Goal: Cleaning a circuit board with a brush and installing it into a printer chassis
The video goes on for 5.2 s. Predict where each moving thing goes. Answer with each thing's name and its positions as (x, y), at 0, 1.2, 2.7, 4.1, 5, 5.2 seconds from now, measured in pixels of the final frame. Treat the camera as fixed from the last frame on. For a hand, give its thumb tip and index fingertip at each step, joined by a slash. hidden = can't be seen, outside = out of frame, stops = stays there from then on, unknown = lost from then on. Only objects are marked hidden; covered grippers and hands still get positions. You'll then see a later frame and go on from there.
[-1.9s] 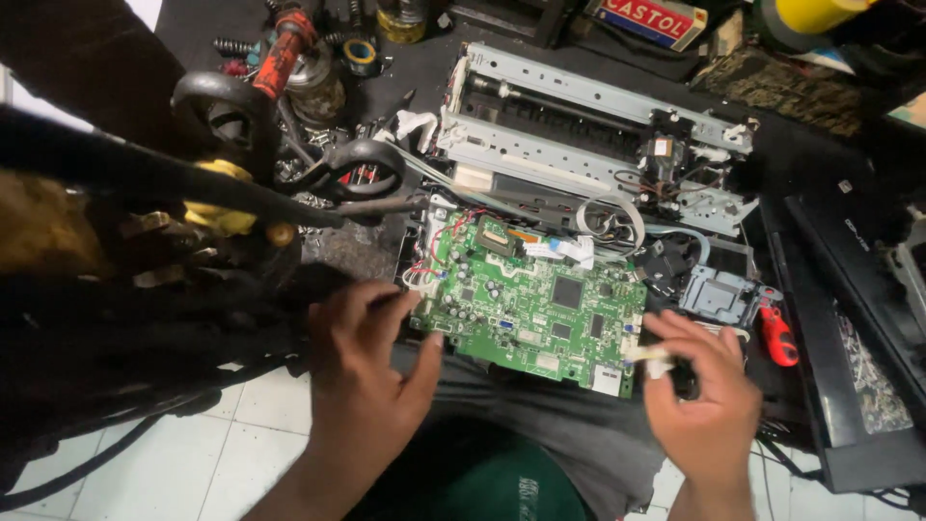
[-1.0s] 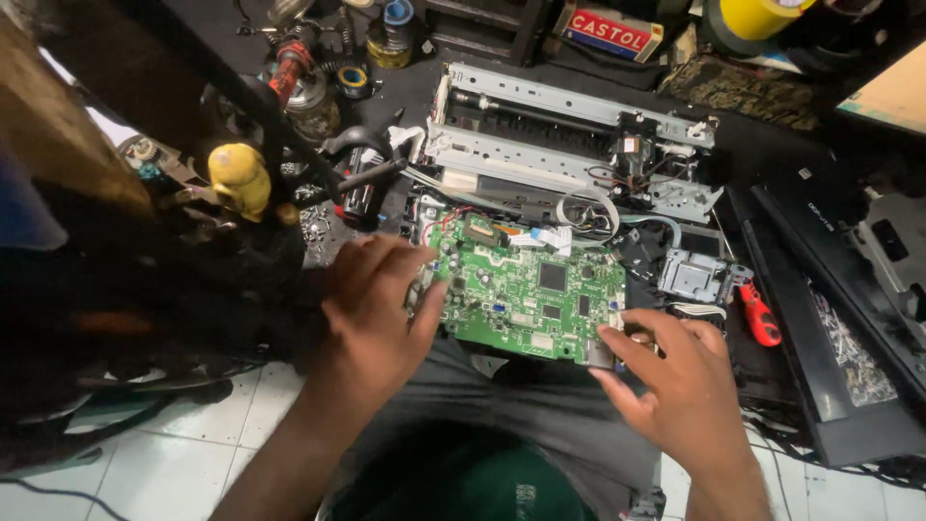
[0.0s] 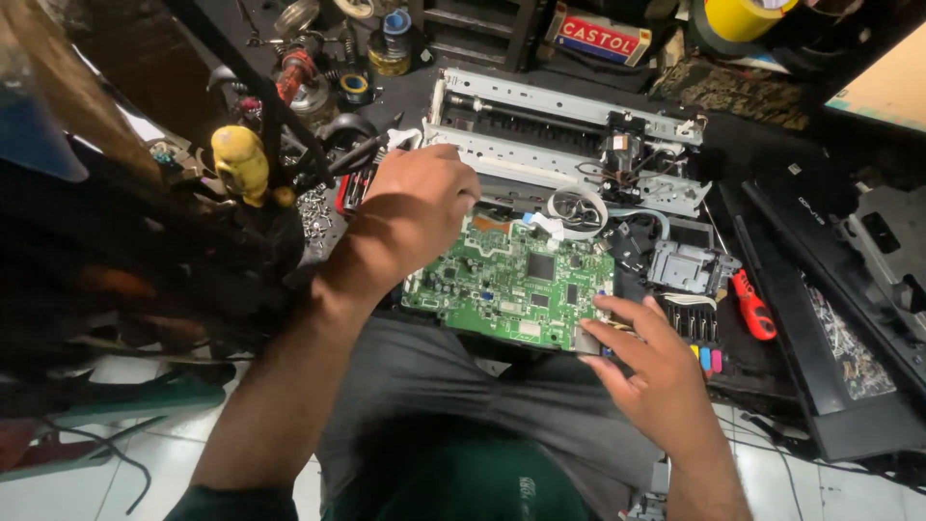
green circuit board: (514, 284) (509, 279) (481, 271) (492, 274) stops
red-handled screwdriver: (748, 295) (748, 295) (748, 295) (895, 345) (901, 240) outside
left hand: (461, 191)/(466, 219) (418, 294)/(413, 283) (523, 338)/(563, 304) (549, 354)/(566, 305) (399, 426)/(402, 412) (528, 376)/(548, 357)
right hand: (587, 357)/(586, 323) (578, 351)/(588, 322) (741, 356)/(759, 337) outside outside (875, 226)/(903, 213)

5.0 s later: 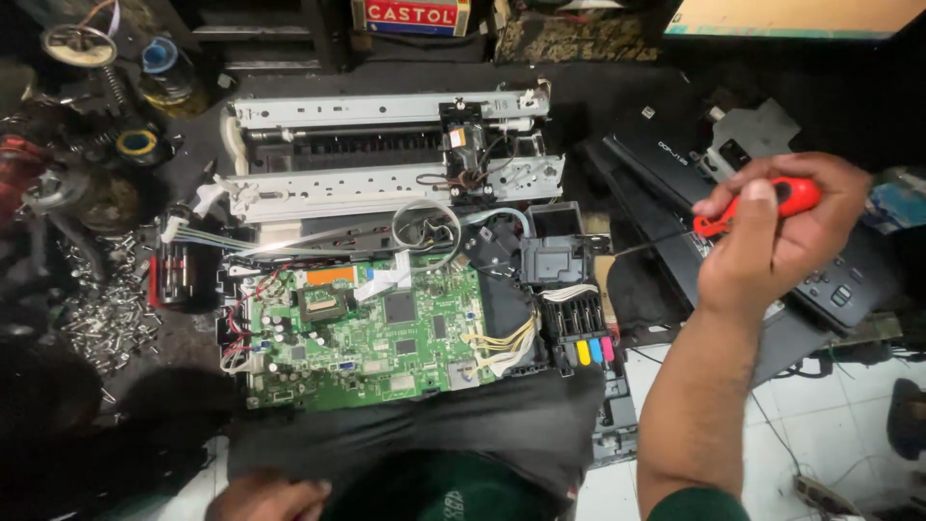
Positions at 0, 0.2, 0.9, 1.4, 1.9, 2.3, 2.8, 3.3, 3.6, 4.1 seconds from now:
red-handled screwdriver: (726, 216) (745, 244) (530, 246) (795, 321) (741, 375) (629, 370) (634, 365) (677, 382) (720, 429) (737, 337)
printer chassis: (402, 236) (402, 236) (395, 244) (399, 254) (396, 260) (393, 247) (395, 244) (386, 242) (389, 258) (395, 249)
left hand: (324, 508)/(329, 487) (400, 463)/(417, 434) (453, 393)/(473, 369) (451, 384)/(473, 364) (337, 434)/(304, 400) (239, 439)/(210, 390) (243, 438)/(219, 392) (207, 436)/(211, 402) (205, 448)/(227, 408) (218, 444)/(240, 397)
right hand: (764, 190)/(787, 174) (691, 218)/(708, 205) (491, 259)/(477, 215) (773, 266)/(763, 269) (693, 353)/(724, 321) (599, 365)/(609, 338) (600, 365)/(610, 336) (622, 387)/(634, 339) (672, 409)/(693, 376) (741, 331)/(734, 295)

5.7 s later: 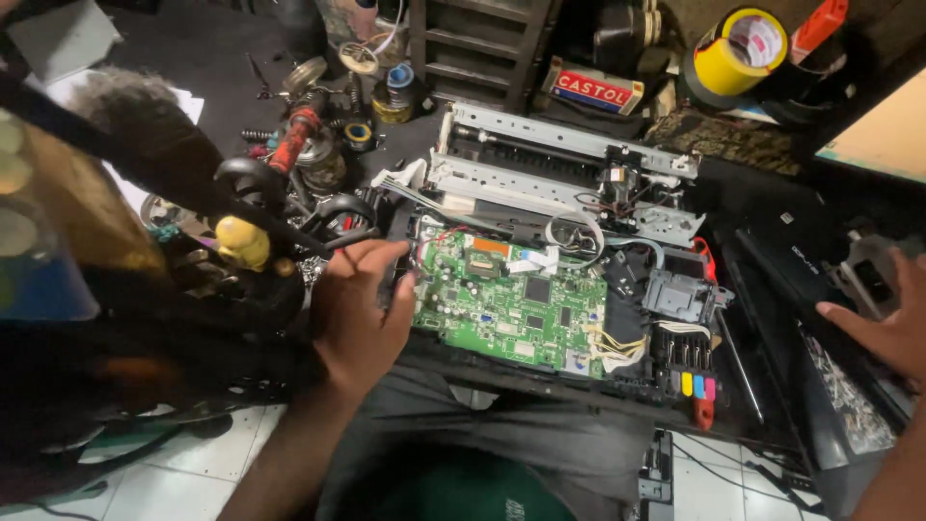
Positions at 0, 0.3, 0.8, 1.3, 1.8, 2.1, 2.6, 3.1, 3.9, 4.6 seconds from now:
left hand: (408, 275)/(405, 244) (426, 245)/(419, 238) (436, 226)/(433, 249) (445, 230)/(454, 219) (437, 237)/(455, 226) (444, 239)/(458, 230) (444, 241)/(460, 225) (440, 243)/(445, 228) (431, 253)/(419, 257) (418, 266)/(421, 267)
right hand: (825, 307)/(893, 252) (836, 294)/(894, 244) (832, 286)/(902, 235) (842, 377)/(882, 430) (642, 395)/(682, 353) (635, 398)/(664, 360) (634, 391)/(662, 351) (615, 380)/(638, 330) (444, 246)/(444, 243) (443, 251)/(453, 244)

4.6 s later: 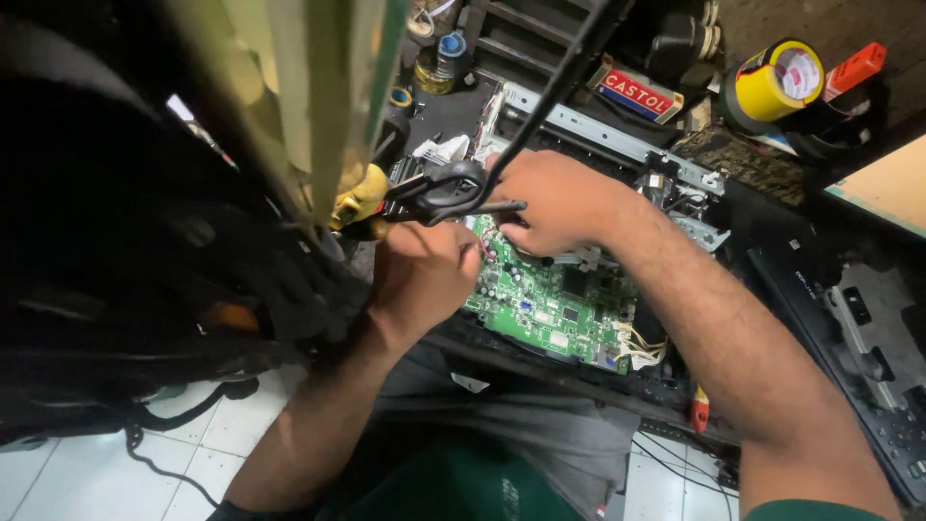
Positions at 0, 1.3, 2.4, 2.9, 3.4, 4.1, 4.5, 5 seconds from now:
right hand: (498, 232)/(507, 226) (507, 230)/(515, 221) (508, 253)/(491, 255) (511, 257)/(489, 240) (640, 352)/(633, 331) (645, 377)/(641, 357) stops

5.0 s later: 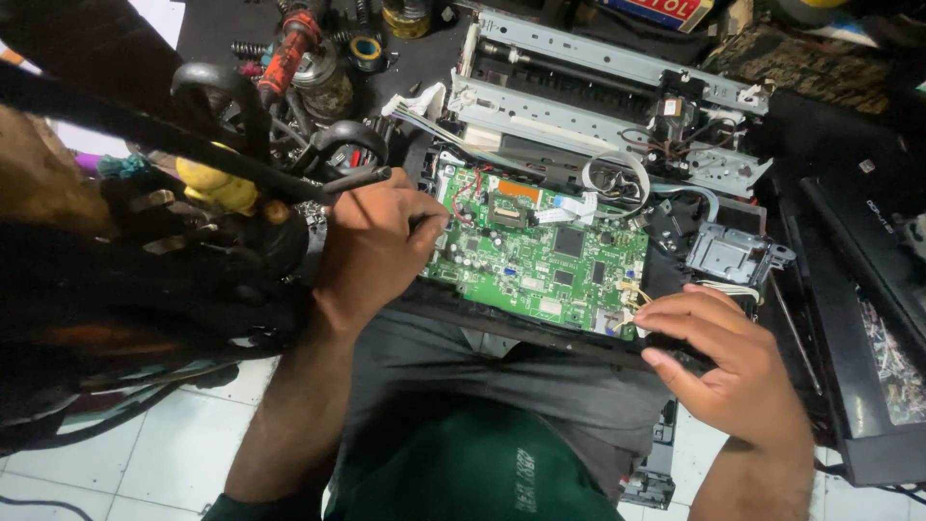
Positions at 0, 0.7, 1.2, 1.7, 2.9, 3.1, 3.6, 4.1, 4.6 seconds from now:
left hand: (435, 219)/(443, 221) (438, 214)/(433, 236) (424, 183)/(429, 203) (434, 246)/(430, 225) (422, 226)/(428, 225) (422, 232)/(430, 237) (411, 239)/(416, 249) (416, 239)/(422, 247) (424, 238)/(439, 234)
right hand: (644, 350)/(642, 329) (646, 356)/(646, 333) (651, 354)/(649, 333) (638, 365)/(637, 337) (429, 323)/(435, 230) (428, 324)/(433, 228) (431, 323)/(434, 232) (433, 322)/(430, 230) (429, 321)/(452, 259)

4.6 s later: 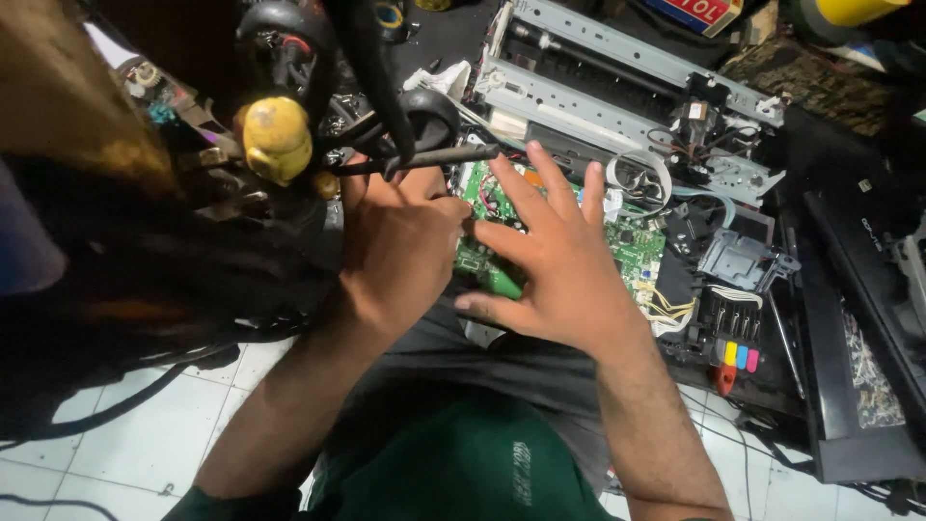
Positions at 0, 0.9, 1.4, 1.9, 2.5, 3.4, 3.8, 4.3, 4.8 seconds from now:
left hand: (451, 224)/(466, 221) (480, 205)/(481, 185) (483, 185)/(487, 191) (454, 187)/(463, 136) (467, 192)/(457, 188) (475, 191)/(460, 139) (472, 195)/(468, 148) (474, 197)/(470, 152) (476, 193)/(464, 142)
right hand: (455, 310)/(480, 248) (587, 265)/(596, 229) (513, 250)/(505, 212) (515, 231)/(490, 199) (522, 232)/(495, 208) (513, 237)/(492, 210) (516, 236)/(499, 210) (509, 243)/(501, 209) (499, 242)/(488, 210)

